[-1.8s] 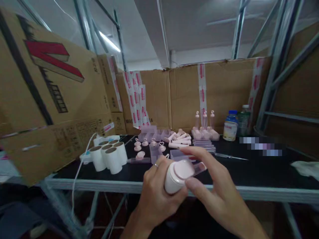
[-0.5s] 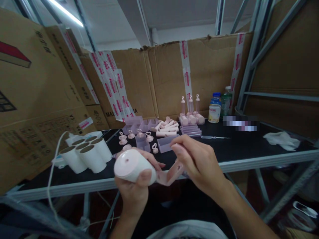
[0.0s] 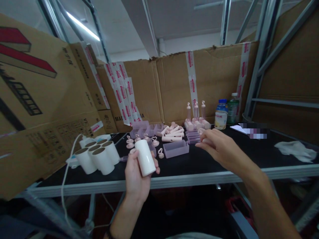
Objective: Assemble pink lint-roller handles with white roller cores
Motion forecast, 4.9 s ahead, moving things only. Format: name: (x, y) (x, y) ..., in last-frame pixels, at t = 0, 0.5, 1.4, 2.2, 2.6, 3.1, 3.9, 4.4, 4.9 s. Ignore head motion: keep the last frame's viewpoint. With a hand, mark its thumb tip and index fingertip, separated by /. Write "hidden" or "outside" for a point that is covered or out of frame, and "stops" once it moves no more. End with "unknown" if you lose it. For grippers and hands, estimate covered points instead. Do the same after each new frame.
white lint roll: (145, 157) (153, 157) (158, 154) (153, 158) (167, 165) (168, 170) (164, 168) (163, 170) (166, 172)
pink roller bracket: (201, 133) (191, 150) hidden (192, 150) stops
round pink end cap: hidden hidden (176, 157) hidden hidden hidden hidden (196, 161) (213, 153)
round pink end cap: (141, 142) (140, 146) (138, 154) (148, 141) (174, 156) (180, 165) (177, 162) (176, 165) (180, 169)
left hand: (141, 151)/(147, 147) (160, 153)/(155, 144) (160, 156)/(148, 147) (156, 151)/(145, 138) (173, 169)/(170, 155) (176, 176)/(174, 163) (172, 173)/(170, 161) (172, 176)/(171, 164) (174, 179)/(172, 169)
right hand: (198, 145)/(202, 147) (187, 164)/(189, 160) (175, 159)/(167, 150) (204, 141)/(205, 143) (211, 153)/(210, 151) (180, 170)/(170, 160) (180, 164)/(172, 156) (178, 170)/(173, 162) (182, 176)/(169, 165)

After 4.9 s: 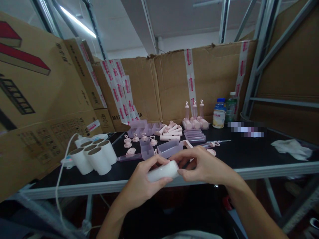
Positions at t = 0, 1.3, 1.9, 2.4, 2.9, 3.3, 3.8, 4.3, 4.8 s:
white lint roll: (163, 173) (120, 163) (121, 157) (123, 156) (120, 158) stops
pink roller bracket: (188, 145) (188, 145) (188, 145) (188, 145) (185, 139) (172, 133) (164, 175) (174, 185) (174, 184)
translucent purple handle tube: (202, 146) (202, 146) (202, 146) (196, 145) (196, 138) (184, 151) (162, 175) (172, 183) (172, 182)
pink heart-loop cap: (214, 144) (214, 144) (214, 144) (207, 143) hidden hidden hidden hidden hidden
round pink end cap: (177, 169) (230, 153) stops
clear-handled screwdriver: (222, 141) (222, 141) (222, 141) (222, 141) (222, 141) (222, 141) (222, 141) (213, 143) (213, 143)
left hand: (172, 178)/(170, 168) (122, 158)/(114, 159) (122, 152)/(118, 148) (123, 145)/(117, 137) (141, 150)/(143, 144) (162, 160)/(161, 149) (171, 178)/(172, 177) (184, 191)/(184, 195) (184, 190)/(180, 194)
right hand: (180, 176)/(167, 165) (229, 153)/(232, 151) (200, 163)/(201, 164) (204, 145)/(200, 142) (204, 137)/(203, 137) (186, 150)/(180, 150) (215, 138)/(210, 135) (212, 143)/(209, 142) (212, 143)/(209, 143)

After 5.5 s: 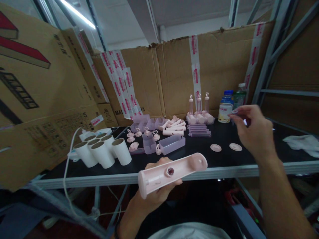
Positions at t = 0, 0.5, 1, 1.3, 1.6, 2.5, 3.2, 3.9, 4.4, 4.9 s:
pink roller bracket: (172, 173) (174, 177) (181, 186) (183, 186) (182, 186) (182, 178) (185, 176) (184, 184) (179, 190) (179, 189)
translucent purple handle tube: (171, 172) (174, 175) (182, 182) (183, 183) (183, 182) (181, 175) (184, 174) (185, 181) (180, 188) (180, 186)
clear-handled screwdriver: (239, 116) (259, 152) (226, 159) (228, 158) (216, 152) (270, 139) (240, 146) (232, 141) (220, 140) (221, 144)
left hand: (180, 179)/(180, 181) (185, 181)/(179, 181) (193, 192)/(184, 190) (197, 191)/(185, 188) (197, 197)/(184, 191) (177, 191)/(185, 174) (189, 189)/(186, 176) (194, 201)/(183, 181) (194, 197)/(177, 193) (193, 200)/(172, 196)
right hand: (231, 117)/(234, 111) (308, 150)/(278, 144) (247, 143)/(237, 150) (246, 139)/(237, 149) (234, 131)/(225, 141) (308, 121)/(282, 125) (266, 135)/(250, 141) (240, 128)/(227, 137) (216, 125)/(207, 134) (233, 125)/(221, 133)

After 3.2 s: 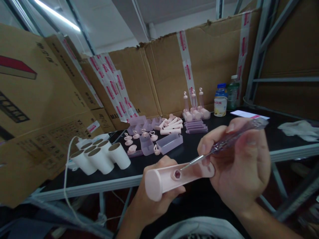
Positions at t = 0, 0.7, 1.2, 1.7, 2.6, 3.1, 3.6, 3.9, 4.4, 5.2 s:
pink roller bracket: (178, 176) (179, 185) (177, 190) (177, 189) (203, 125) (190, 135) stops
translucent purple handle tube: (177, 175) (179, 181) (177, 187) (177, 187) (137, 153) (146, 147) (162, 148) (166, 147) (163, 160) (176, 158)
pink heart-loop cap: hidden hidden hidden hidden hidden (167, 133) (181, 136) (185, 135) (173, 156) (199, 143)
clear-handled screwdriver: (223, 144) (212, 142) (196, 142) (205, 144) (221, 125) (232, 112) (232, 123) (232, 133) stops
left hand: (184, 188)/(182, 175) (190, 200)/(179, 180) (193, 195)/(177, 192) (191, 198)/(171, 196) (142, 154)/(146, 146) (149, 149)/(141, 147) (162, 152)/(153, 154) (164, 155)/(162, 153) (172, 163)/(169, 161) (174, 162)/(175, 157)
right hand: (251, 129)/(236, 136) (226, 124)/(215, 133) (204, 123)/(198, 132) (221, 121)/(210, 130) (211, 130)/(214, 129) (204, 122)/(203, 120) (210, 119)/(206, 117) (175, 138)/(175, 144) (175, 148)/(173, 161) (197, 143)/(196, 143)

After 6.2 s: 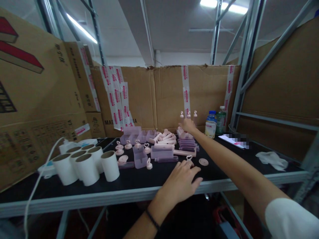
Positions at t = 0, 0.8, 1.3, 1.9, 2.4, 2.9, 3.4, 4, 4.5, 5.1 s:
pink lint-roller handle with heart loop: (182, 122) (183, 109) (201, 111) (184, 149) (230, 138) (239, 134) (204, 137) (174, 194) (174, 196) (173, 188)
white lint roll: (181, 133) (177, 121) (181, 122) (157, 166) (204, 140) (210, 137) (182, 149) (165, 199) (164, 200) (164, 193)
translucent purple roller cover: (181, 134) (176, 122) (180, 123) (155, 167) (156, 166) (173, 160) (174, 159) stops
left hand: (202, 180)/(202, 172) (187, 165)/(188, 159) (180, 160)/(183, 160) (162, 159)/(154, 152) (160, 164)/(151, 153) (168, 168)/(161, 160) (172, 154)/(174, 146) (181, 198)/(174, 188) (174, 195)/(171, 192) (172, 187)/(170, 188)
right hand: (179, 125)/(183, 124) (179, 109)/(180, 111) (200, 108)/(195, 111) (180, 150)/(176, 149) (235, 133)/(228, 134) (241, 129)/(233, 130) (204, 134)/(199, 134) (172, 194)/(161, 171) (174, 195)/(159, 171) (172, 187)/(161, 170)

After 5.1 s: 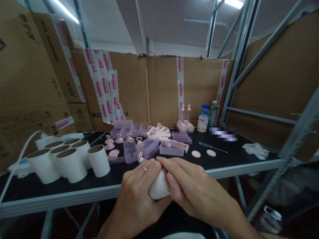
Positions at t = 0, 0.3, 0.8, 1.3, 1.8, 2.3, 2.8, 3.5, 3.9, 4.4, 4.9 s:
pink lint-roller handle with heart loop: (168, 180) (170, 179) (166, 172) (219, 147) (201, 139) stops
white lint roll: (159, 186) (161, 186) (156, 180) (132, 162) (155, 160) (157, 160) (157, 159) (160, 156) (158, 157) stops
round pink end cap: hidden hidden hidden (124, 145) (153, 147) (156, 148) (156, 148) (160, 146) (157, 146) (156, 147) (159, 140)
left hand: (167, 179)/(165, 180) (171, 188)/(167, 182) (171, 181)/(164, 175) (125, 146)/(131, 145) (158, 156)/(152, 149) (161, 157)/(155, 149) (160, 156)/(155, 149) (163, 156)/(158, 148) (162, 156)/(157, 148) (161, 157)/(157, 150) (161, 154)/(156, 143)
right hand: (167, 179)/(155, 162) (171, 178)/(157, 166) (166, 162)/(166, 166) (221, 118)/(218, 124) (196, 142)/(198, 141) (197, 147)/(197, 143) (197, 144)/(197, 141) (210, 130)/(207, 127) (156, 151)/(154, 149) (156, 154)/(155, 144) (156, 146)/(157, 137)

